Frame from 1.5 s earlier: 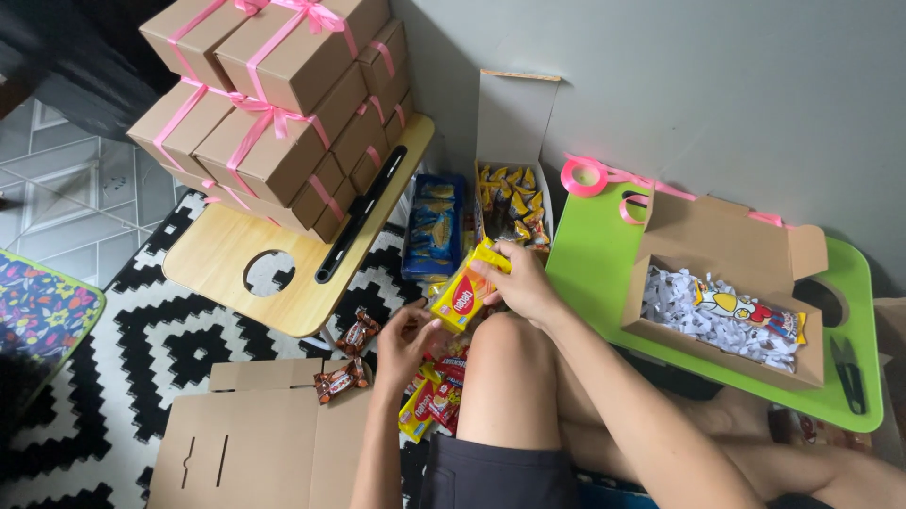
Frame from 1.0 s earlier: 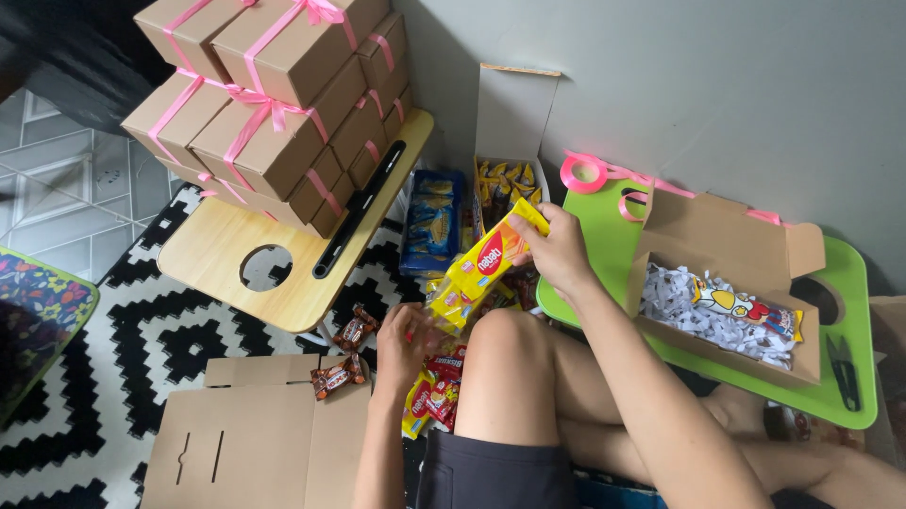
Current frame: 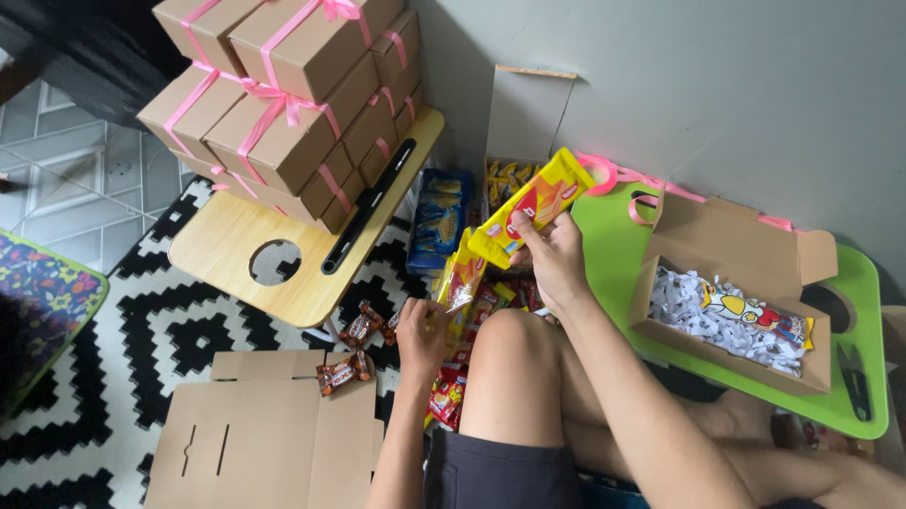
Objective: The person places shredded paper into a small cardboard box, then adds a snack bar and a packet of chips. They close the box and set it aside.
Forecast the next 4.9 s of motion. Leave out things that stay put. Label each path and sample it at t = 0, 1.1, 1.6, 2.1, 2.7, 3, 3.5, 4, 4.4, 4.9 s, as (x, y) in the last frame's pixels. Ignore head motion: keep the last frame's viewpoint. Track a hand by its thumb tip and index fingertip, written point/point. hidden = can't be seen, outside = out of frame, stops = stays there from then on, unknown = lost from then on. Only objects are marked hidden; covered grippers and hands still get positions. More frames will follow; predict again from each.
yellow Nabati wafer packet: (532, 208) (568, 229) (559, 212) (519, 210) (501, 200) (503, 202) (502, 201) (503, 201) stops
clear multipack bag of yellow wafers: (456, 290) (483, 291) (483, 291) (483, 291) hidden hidden hidden hidden hidden hidden
black thread snips: (854, 382) (854, 382) (858, 371) (748, 335) (549, 272) (544, 269) stops
left hand: (453, 310)/(444, 313) (565, 294)/(570, 267) (556, 292)/(565, 245) (530, 296)/(530, 232) (519, 285)/(508, 219) stops
right hand: (517, 211)/(525, 209) outside (851, 383)/(864, 384) (878, 330)/outside (549, 282)/(538, 282) (538, 276)/(532, 286) (537, 276)/(532, 284) (535, 276)/(531, 284) (535, 276)/(533, 284) (526, 277)/(522, 278)

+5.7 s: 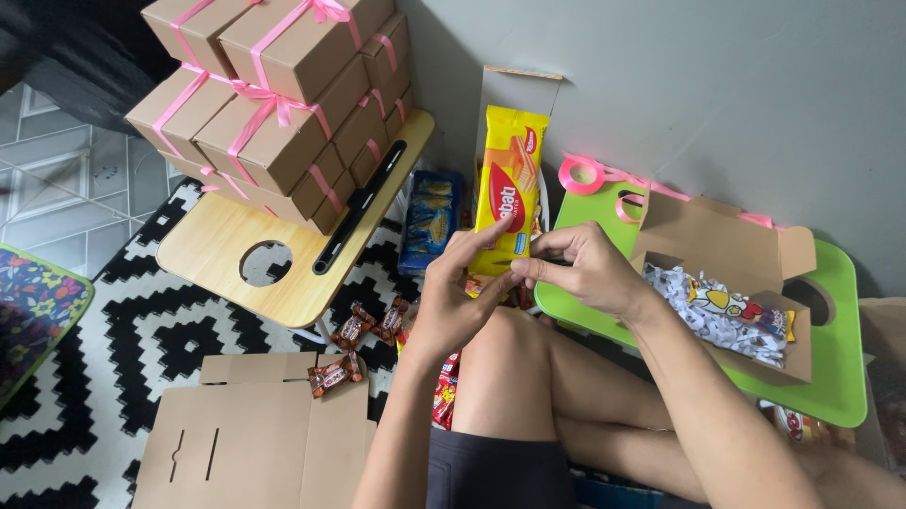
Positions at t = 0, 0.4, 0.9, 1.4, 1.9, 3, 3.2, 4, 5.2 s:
yellow Nabati wafer packet: (508, 191) (505, 189) (505, 190) (505, 189) (503, 188) (511, 184) (514, 185) (510, 184) (572, 238)
black thread snips: (529, 259) (526, 258) (525, 259) (524, 257) (522, 256) (517, 258) (512, 262) (501, 261) (890, 369)
left hand: (519, 275)/(508, 211) (517, 273)/(505, 210) (516, 275)/(507, 212) (515, 275)/(507, 210) (515, 274)/(506, 209) (523, 277)/(512, 213) (525, 280)/(514, 215) (519, 279)/(510, 213) (549, 280)/(522, 236)
right hand: (510, 270)/(511, 275) (507, 266)/(508, 274) (505, 268)/(508, 277) (503, 266)/(507, 279) (500, 260)/(508, 273) (503, 269)/(498, 257) (496, 271)/(488, 257) (491, 273)/(484, 260) (878, 355)/(894, 358)

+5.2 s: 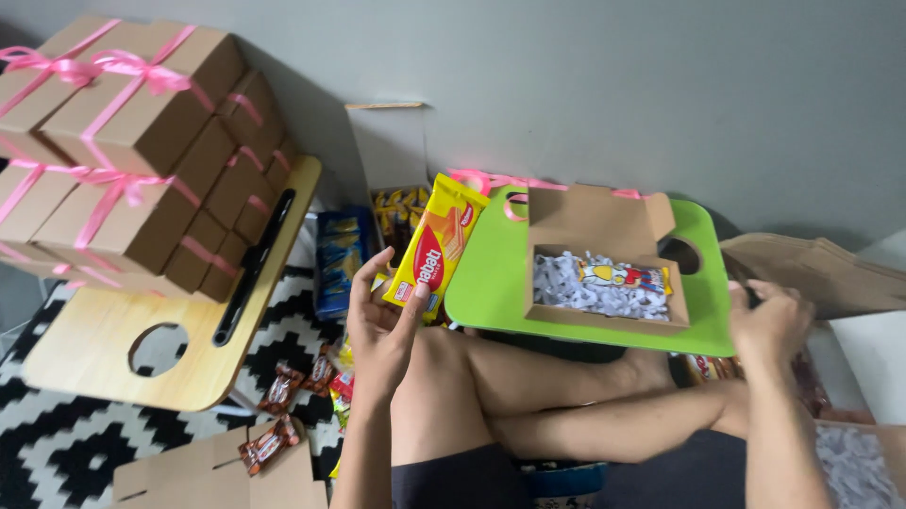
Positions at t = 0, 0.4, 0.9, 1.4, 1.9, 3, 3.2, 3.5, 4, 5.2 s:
yellow Nabati wafer packet: (435, 246) (535, 243) (582, 254) (596, 260) (634, 271) (609, 302) (608, 303) (609, 302) (617, 302) (649, 300)
black thread snips: (749, 294) (734, 298) (736, 301) (710, 298) hidden hidden hidden hidden hidden (704, 305)
left hand: (419, 290)/(391, 254) (524, 273)/(516, 251) (565, 257)/(565, 253) (578, 255)/(579, 257) (614, 249)/(613, 256) (586, 283)/(576, 282) (585, 288)/(573, 285) (585, 285)/(573, 288) (585, 276)/(586, 272) (687, 328)/(671, 319)
right hand: (737, 285)/(749, 284) (728, 292)/(735, 293) (734, 297)/(741, 294) (703, 298)/(706, 295) (685, 296)/(681, 245) (654, 289)/(648, 289) (653, 295)/(650, 290) (656, 293)/(651, 285) (641, 276)/(633, 273) (838, 277)/(836, 268)

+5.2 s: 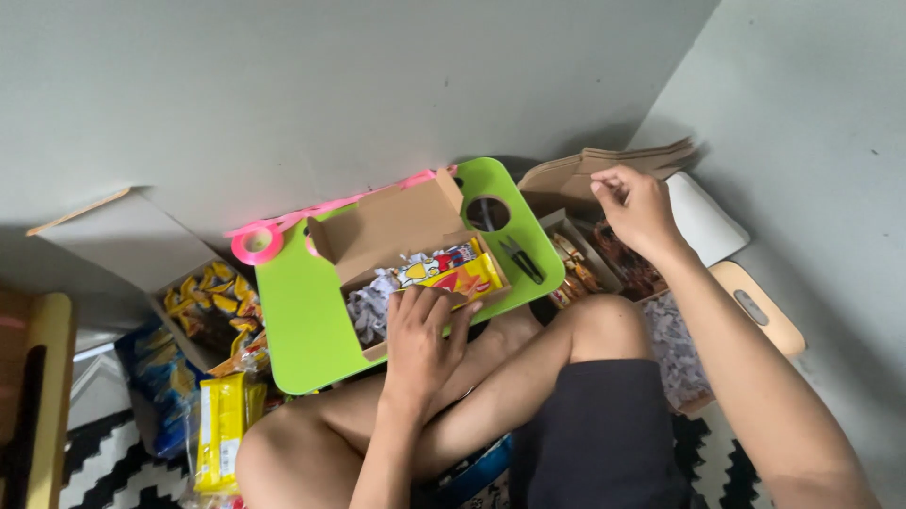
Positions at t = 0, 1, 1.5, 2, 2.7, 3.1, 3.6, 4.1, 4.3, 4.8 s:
small yellow and white snack packet: hidden hidden (632, 230) (633, 221) (439, 253) (373, 298) (370, 304) (368, 308) (364, 315) (364, 315)
left hand: (480, 306)/(463, 304) (585, 225)/(582, 211) (630, 237)/(620, 215) (646, 231)/(617, 228) (439, 278)/(418, 270) (343, 313)/(326, 296) (351, 308)/(340, 291) (349, 306)/(338, 290) (344, 292)/(323, 281) (345, 268)/(320, 254)
right hand: (597, 187)/(592, 179) (582, 262)/(589, 268) (652, 235)/(650, 229) (648, 224)/(650, 208) (454, 240)/(448, 217) (379, 279)/(382, 263) (377, 293)/(373, 282) (371, 277)/(368, 262) (436, 193)/(452, 182) (451, 174)/(461, 179)

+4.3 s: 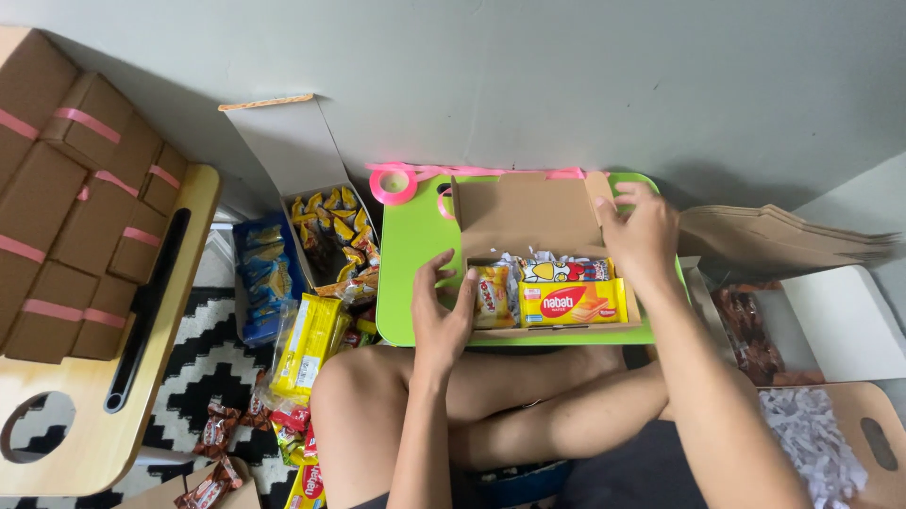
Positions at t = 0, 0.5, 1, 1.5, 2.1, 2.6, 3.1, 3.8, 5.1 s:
small cardboard box with shredded paper: (542, 270) (541, 263) (547, 267) (548, 284) (547, 301) (543, 304) (548, 316) (550, 298) (543, 286)
left hand: (474, 273)/(453, 252) (482, 248)/(458, 224) (474, 256)/(458, 238) (476, 268)/(462, 251) (461, 291)/(463, 245) (457, 289)/(454, 257) (489, 319)/(462, 272) (497, 311)/(461, 262) (522, 321)/(479, 280)
right hand: (593, 202)/(611, 196) (614, 187)/(616, 194) (630, 245)/(644, 214) (634, 299)/(660, 234) (625, 318)/(661, 243) (627, 318)/(656, 261) (628, 322)/(643, 289) (620, 299)/(622, 286) (572, 318)/(563, 307)

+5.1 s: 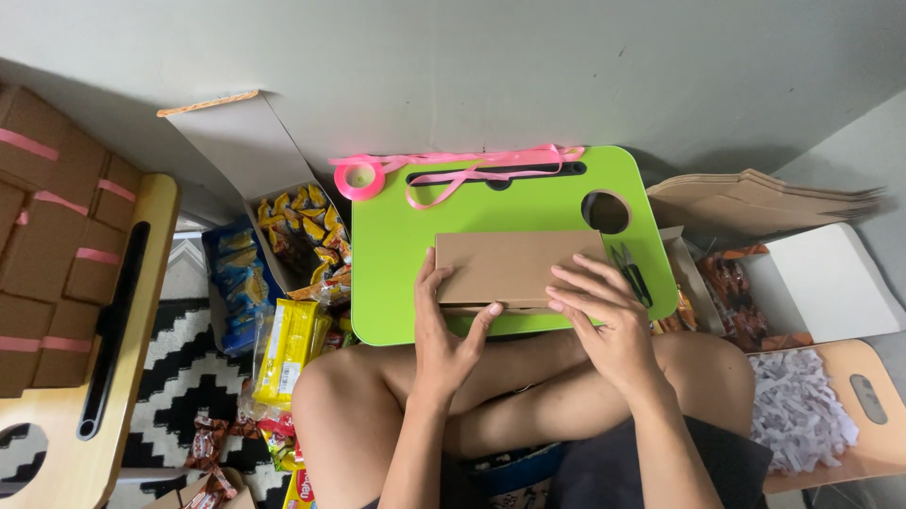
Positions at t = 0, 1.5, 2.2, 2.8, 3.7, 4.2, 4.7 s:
left hand: (500, 309)/(453, 270) (477, 307)/(445, 261) (469, 294)/(438, 254) (501, 295)/(427, 260) (485, 279)/(438, 249) (521, 255)/(481, 220) (470, 261)/(448, 224)
right hand: (552, 302)/(542, 291) (497, 313)/(502, 287) (496, 310)/(497, 287) (541, 286)/(609, 254) (563, 270)/(587, 244) (545, 254)/(568, 220) (552, 253)/(574, 218)

